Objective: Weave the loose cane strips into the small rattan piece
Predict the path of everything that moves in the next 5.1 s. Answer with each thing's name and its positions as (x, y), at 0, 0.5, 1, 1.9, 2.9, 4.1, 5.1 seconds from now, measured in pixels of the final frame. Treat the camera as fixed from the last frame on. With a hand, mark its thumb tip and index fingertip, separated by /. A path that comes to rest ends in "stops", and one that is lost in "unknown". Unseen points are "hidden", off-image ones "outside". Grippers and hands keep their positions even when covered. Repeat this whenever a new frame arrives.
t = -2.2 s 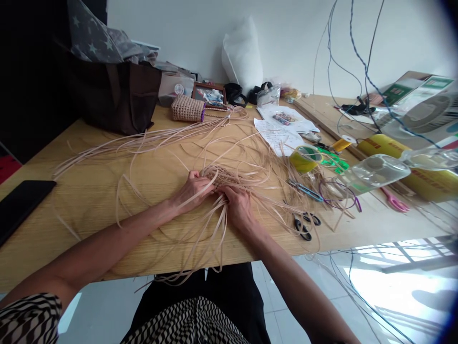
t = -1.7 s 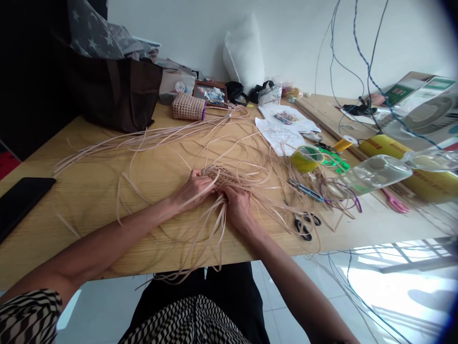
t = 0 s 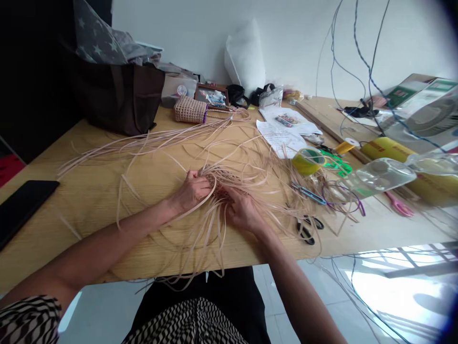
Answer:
partly woven rattan piece with loose cane strips: (223, 180) (224, 183) (224, 186) (204, 175) (222, 197) (216, 198) (208, 203)
left hand: (212, 192)/(212, 196) (208, 194)/(218, 190) (223, 203)/(214, 212) (186, 166)/(202, 168) (209, 198)/(217, 191) (213, 186)/(214, 184) (209, 184)/(214, 183)
right hand: (232, 207)/(217, 185) (225, 196)/(223, 199) (231, 189)/(227, 196) (244, 159)/(234, 146) (232, 194)/(228, 190) (218, 185)/(219, 187) (216, 187)/(216, 188)

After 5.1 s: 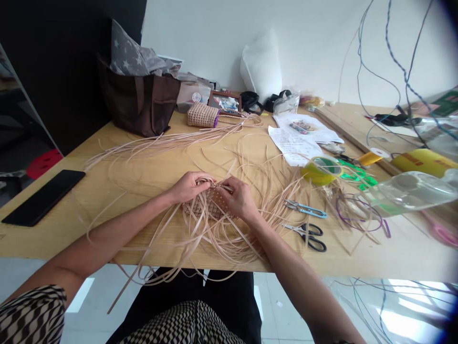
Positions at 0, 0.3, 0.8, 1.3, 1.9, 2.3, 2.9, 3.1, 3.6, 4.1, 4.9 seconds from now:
left hand: (210, 184)/(216, 183) (210, 185)/(215, 185) (209, 180)/(214, 184) (210, 182)/(215, 180) (213, 189)/(212, 188) (214, 189)/(215, 186) (213, 190)/(214, 190) (215, 193)/(214, 190) (212, 191)/(212, 192) (203, 195)/(209, 191) (205, 195)/(210, 192)

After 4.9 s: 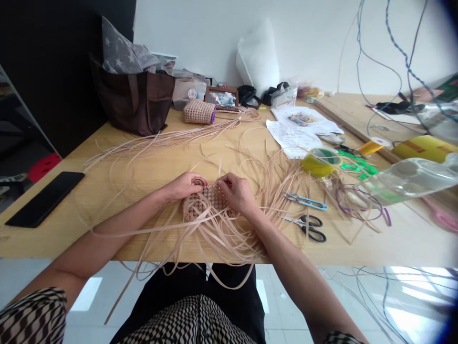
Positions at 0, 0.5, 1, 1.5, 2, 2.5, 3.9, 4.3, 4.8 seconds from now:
left hand: (203, 191)/(209, 187) (208, 190)/(208, 188) (210, 190)/(210, 189) (210, 191)/(210, 190) (212, 191)/(210, 190) (213, 193)/(211, 192) (212, 186)/(210, 188) stops
right hand: (220, 183)/(218, 184) (220, 185)/(213, 184) (210, 193)/(206, 190) (219, 193)/(218, 193) (218, 195)/(219, 196) (218, 196)/(219, 198) (216, 187)/(214, 190) (218, 186)/(214, 187) (218, 191)/(216, 190)

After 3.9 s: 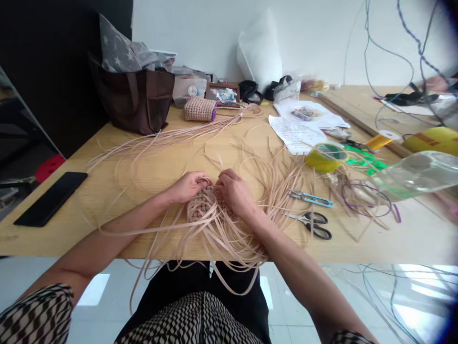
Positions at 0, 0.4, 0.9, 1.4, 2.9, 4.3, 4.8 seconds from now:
left hand: (214, 184)/(212, 186) (212, 183)/(211, 186) (211, 183)/(212, 186) (213, 184)/(213, 187) (206, 197)/(214, 193) stops
right hand: (218, 184)/(216, 188) (220, 183)/(216, 185) (219, 189)/(218, 188) (216, 189)/(214, 187) (220, 192)/(216, 193) (222, 193)/(216, 195) (223, 196)/(218, 196)

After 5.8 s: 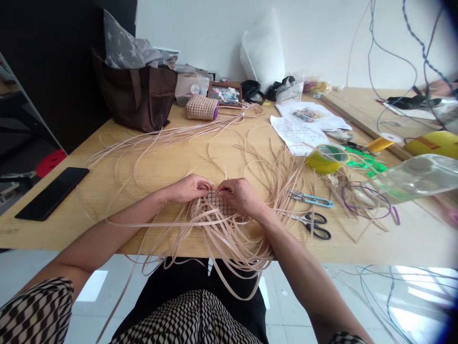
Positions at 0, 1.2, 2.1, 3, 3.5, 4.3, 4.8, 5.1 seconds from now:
partly woven rattan piece with loose cane strips: (213, 204) (212, 202) (214, 201) (217, 199) (211, 166) (221, 178) (226, 186) (222, 184)
left hand: (209, 197)/(218, 194) (210, 194)/(218, 191) (215, 190)/(216, 188) (217, 187)/(216, 190) (196, 160)/(201, 156) (215, 189)/(219, 175) (219, 203)/(220, 171) (217, 202)/(216, 171)
right hand: (221, 193)/(217, 195) (223, 193)/(216, 186) (223, 189)/(224, 175) (223, 190)/(221, 169) (242, 164)/(240, 161) (215, 194)/(216, 181) (229, 195)/(225, 198) (230, 192)/(223, 196)

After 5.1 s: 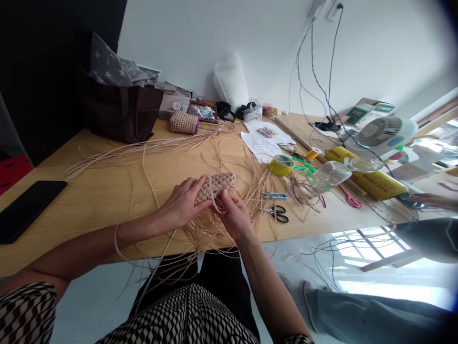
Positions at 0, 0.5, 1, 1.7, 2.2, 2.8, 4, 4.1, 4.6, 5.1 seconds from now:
partly woven rattan piece with loose cane strips: (214, 186) (215, 186) (214, 183) (215, 180) (212, 179) (210, 179) (202, 186) (201, 186) (199, 183) (202, 181)
left hand: (210, 201)/(207, 177) (209, 199)/(208, 174) (208, 196)/(205, 173) (208, 194)/(205, 172) (208, 192)/(205, 172) (209, 194)/(205, 169) (196, 186)/(201, 176) (195, 183)/(199, 177) (195, 171)/(197, 177) (197, 171)/(195, 175)
right hand: (223, 190)/(216, 195) (215, 188)/(216, 192) (212, 193)/(213, 197) (213, 190)/(212, 192) (221, 187)/(212, 187) (224, 187)/(211, 182) (206, 175)/(205, 174) (201, 177)/(200, 175) (198, 171)/(200, 175) (202, 170)/(201, 174)

